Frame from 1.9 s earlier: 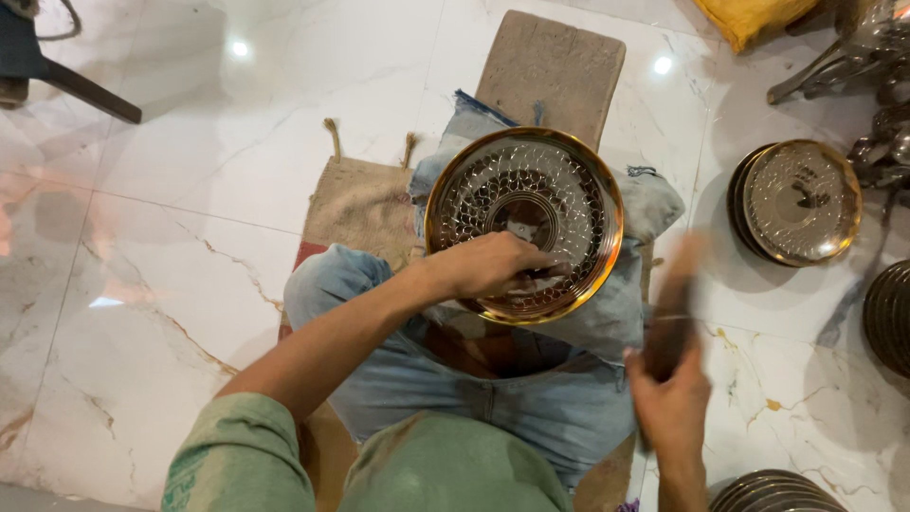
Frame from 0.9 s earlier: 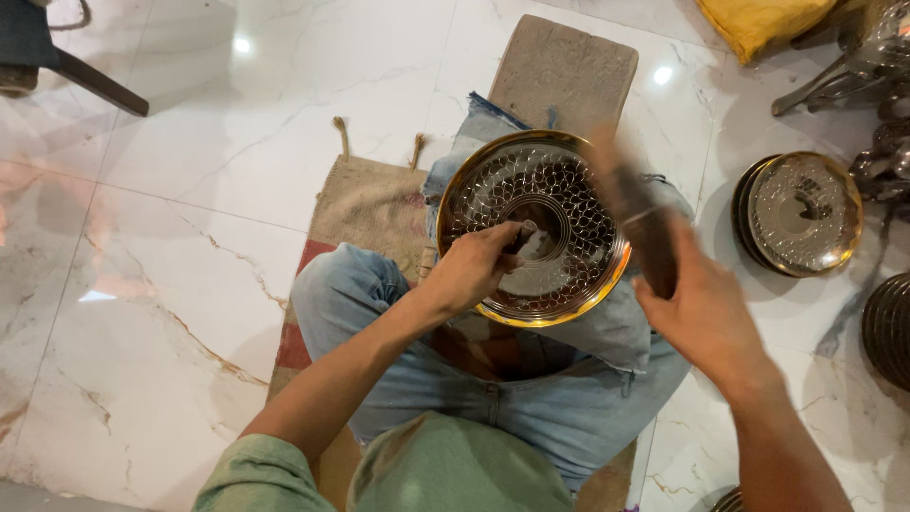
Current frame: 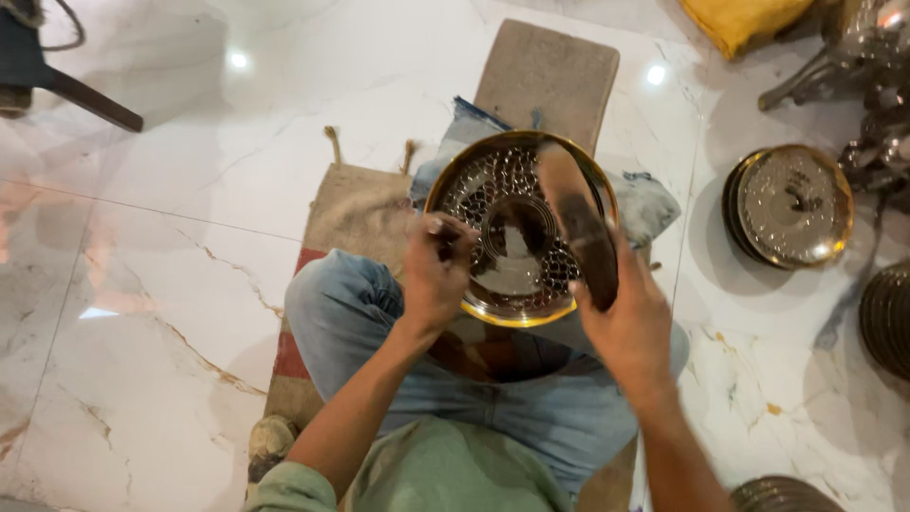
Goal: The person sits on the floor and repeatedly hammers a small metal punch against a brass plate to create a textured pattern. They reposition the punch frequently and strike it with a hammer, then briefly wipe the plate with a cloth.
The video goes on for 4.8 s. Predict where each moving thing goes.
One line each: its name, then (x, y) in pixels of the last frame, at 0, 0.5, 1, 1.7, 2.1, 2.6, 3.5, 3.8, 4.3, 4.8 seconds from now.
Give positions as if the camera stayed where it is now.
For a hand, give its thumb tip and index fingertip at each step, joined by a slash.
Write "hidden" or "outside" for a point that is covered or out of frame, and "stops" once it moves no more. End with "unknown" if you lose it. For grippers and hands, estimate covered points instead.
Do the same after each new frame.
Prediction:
wooden mallet stick: (591, 256) (667, 330) (619, 417) (636, 371) (649, 276) (652, 262) (632, 386) (618, 406) (623, 399) (642, 358)
small metal punch: (445, 245) (491, 255) (566, 318) (534, 251) (487, 255) (501, 260) (555, 303) (550, 319) (560, 303) (529, 248)
left hand: (470, 234)/(455, 231) (512, 274)/(507, 245) (536, 327)/(567, 328) (543, 270)/(559, 242) (504, 269)/(488, 245) (510, 276)/(507, 251) (532, 319)/(559, 305) (527, 327)/(556, 323) (538, 318)/(574, 302) (539, 273)/(550, 247)
right hand: (572, 281)/(618, 214) (620, 322)/(689, 308) (583, 434)/(648, 398) (614, 403)/(660, 336) (653, 294)/(621, 225) (644, 285)/(599, 200) (600, 396)/(654, 359) (586, 405)/(643, 382) (586, 407)/(654, 379) (609, 376)/(666, 327)

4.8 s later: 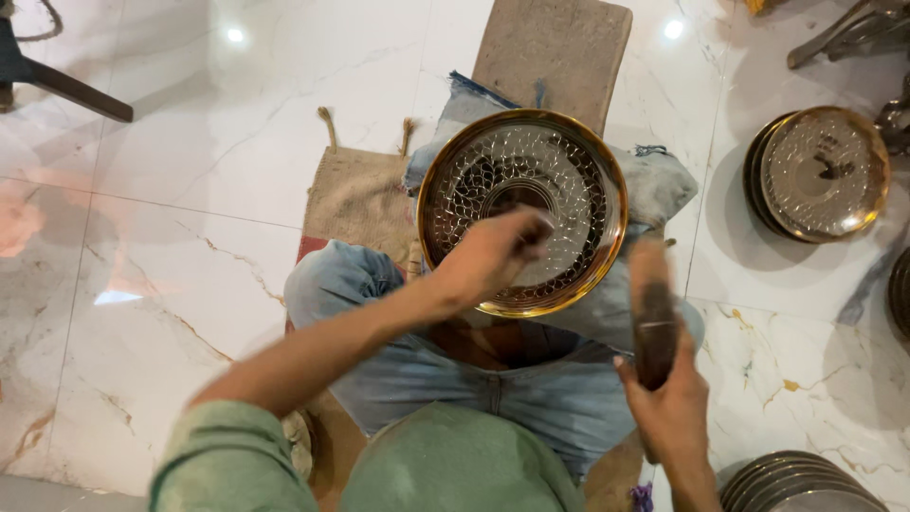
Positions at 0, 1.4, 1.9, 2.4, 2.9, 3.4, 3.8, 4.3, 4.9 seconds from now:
wooden mallet stick: (654, 341) (636, 385) (679, 376) (670, 302) (704, 257) (673, 242) (691, 300) (647, 376) (679, 316)
small metal punch: (535, 232) (559, 300) (569, 286) (550, 256) (480, 248) (504, 249) (558, 275) (570, 278) (554, 262)
left hand: (545, 258)/(557, 230) (536, 312)/(571, 299) (548, 304)/(579, 287) (538, 279)/(560, 248) (502, 260)/(485, 245) (514, 264)/(509, 237) (541, 295)/(565, 270) (551, 299)/(585, 276) (545, 279)/(572, 253)
right hand: (619, 360)/(680, 309) (604, 383)/(659, 350) (628, 374)/(707, 354) (645, 323)/(684, 262) (656, 249)/(602, 191) (664, 266)/(616, 189) (647, 322)/(708, 271) (611, 387)/(674, 353) (635, 324)/(698, 280)

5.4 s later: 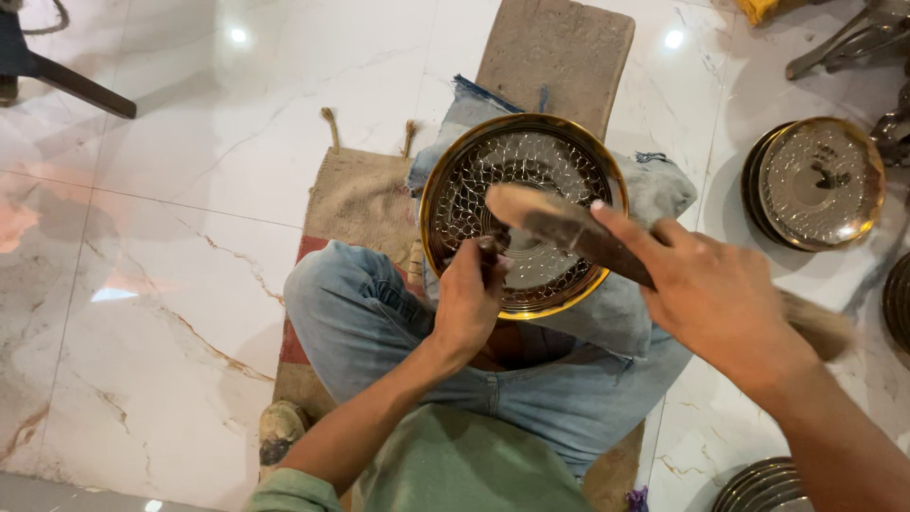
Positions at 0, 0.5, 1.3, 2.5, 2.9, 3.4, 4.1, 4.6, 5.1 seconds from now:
wooden mallet stick: (657, 267) (689, 235) (684, 336) (661, 321) (695, 263) (602, 196) (668, 260) (668, 340) (657, 328)
small metal punch: (489, 253) (482, 254) (561, 278) (555, 256) (490, 250) (474, 252) (533, 247) (558, 240) (567, 258)
left hand: (505, 262)/(491, 242) (502, 257)/(486, 251) (544, 296)/(565, 275) (539, 276)/(568, 248) (505, 257)/(492, 241) (500, 256)/(480, 245) (531, 267)/(544, 242) (552, 265)/(574, 236) (540, 270)/(579, 253)
right hand: (644, 282)/(600, 205) (630, 233)/(560, 178) (632, 345)/(696, 313) (653, 336)/(667, 277) (658, 282)/(583, 201) (586, 229)/(604, 128) (649, 284)/(675, 210) (626, 353)/(693, 316) (626, 338)/(686, 296)

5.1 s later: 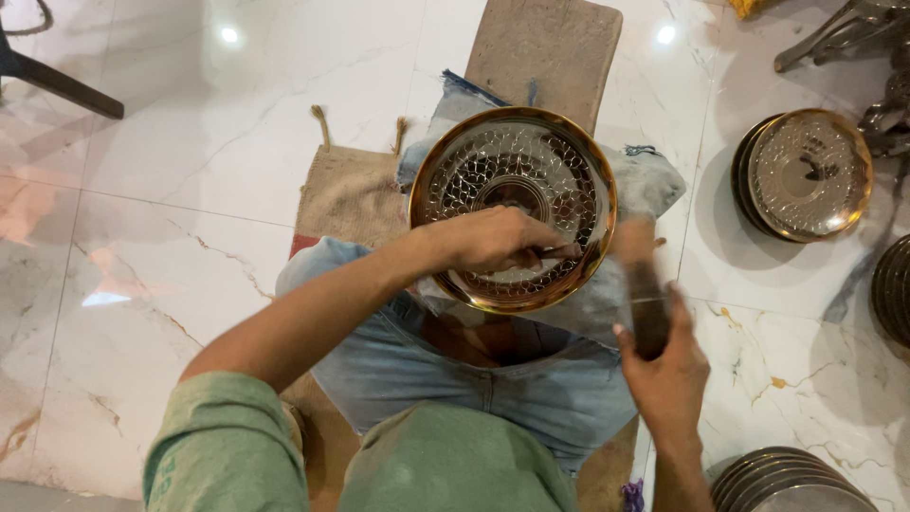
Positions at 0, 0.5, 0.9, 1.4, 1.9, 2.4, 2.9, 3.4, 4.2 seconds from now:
wooden mallet stick: (650, 320) (690, 246) (629, 210) (663, 224) (678, 298) (712, 320) (653, 226) (574, 232) (611, 207)
small metal punch: (559, 252) (492, 234) (471, 241) (491, 228) (535, 238) (550, 238) (516, 216) (467, 253) (482, 222)
left hand: (532, 265)/(571, 247) (503, 245)/(494, 226) (495, 242)/(480, 240) (504, 241)/(496, 224) (530, 257)/(543, 230) (532, 257)/(567, 230) (518, 235)/(527, 204) (488, 242)/(469, 233) (498, 237)/(491, 223)
right hand: (619, 331)/(678, 288) (651, 238)/(582, 173) (614, 210)/(548, 154) (641, 225)/(575, 168) (662, 321)/(655, 244) (657, 322)/(745, 289) (638, 258)/(655, 184) (572, 239)/(498, 187) (607, 227)/(551, 140)

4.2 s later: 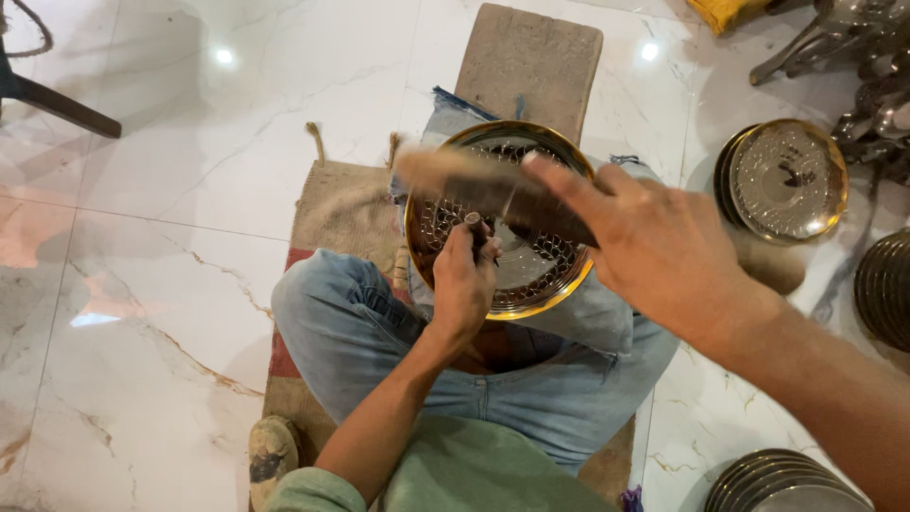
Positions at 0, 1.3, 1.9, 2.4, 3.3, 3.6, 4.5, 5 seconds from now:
wooden mallet stick: (597, 213) (635, 235) (670, 277) (682, 280) (646, 329) (651, 325) (671, 372) (687, 315)
small metal punch: (475, 232) (349, 248) (518, 233) (531, 244) (546, 266) (542, 270) (461, 218) (569, 232)
left hand: (491, 246)/(483, 233) (384, 252)/(363, 238) (527, 258)/(529, 218) (521, 264)/(538, 238) (529, 284)/(556, 259) (529, 294)/(555, 266) (494, 238)/(477, 200) (550, 252)/(582, 220)
right hand: (595, 233)/(538, 151) (595, 261)/(654, 218) (632, 312)/(701, 254) (663, 290)/(670, 220) (632, 343)/(662, 286) (617, 352)/(661, 305) (607, 360)/(643, 355) (646, 341)/(726, 294)

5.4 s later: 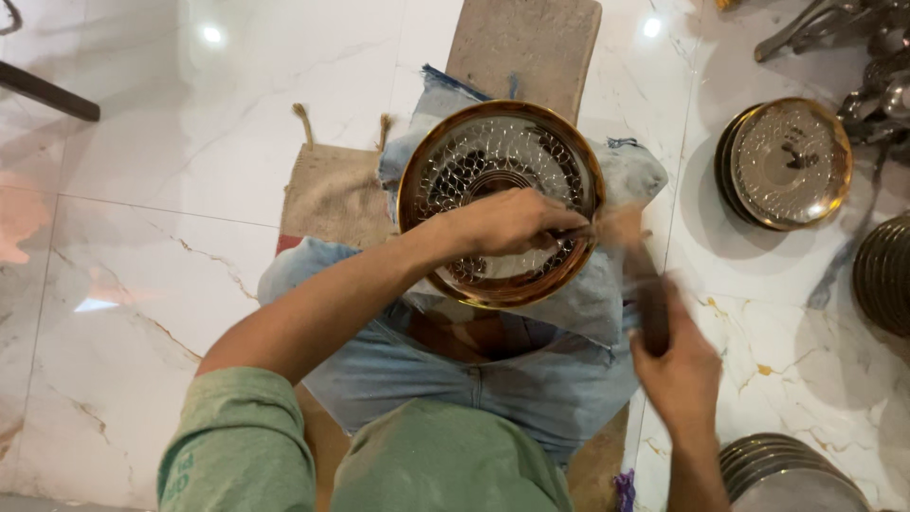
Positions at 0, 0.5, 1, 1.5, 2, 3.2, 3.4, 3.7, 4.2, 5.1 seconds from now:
wooden mallet stick: (651, 303) (653, 314) (623, 210) (664, 226) (655, 287) (625, 216) (630, 249) (725, 193) (638, 322) (687, 259)
small metal punch: (572, 232) (568, 233) (492, 211) (541, 209) (562, 231) (487, 226) (497, 223) (517, 216) (560, 254) (501, 231)
left hand: (552, 250)/(590, 227) (539, 245)/(583, 229) (508, 228)/(499, 203) (534, 232)/(549, 192) (546, 253)/(575, 224) (501, 239)/(489, 217) (514, 236)/(507, 207) (526, 241)/(527, 198) (547, 270)/(579, 247) (508, 246)/(509, 219)
right hand: (632, 330)/(691, 274) (614, 344)/(661, 293) (649, 259)/(604, 171) (629, 265)/(705, 187) (644, 308)/(695, 256) (650, 254)/(589, 178) (628, 271)/(606, 191) (657, 234)/(758, 159) (625, 333)/(675, 299) (646, 259)/(621, 175)

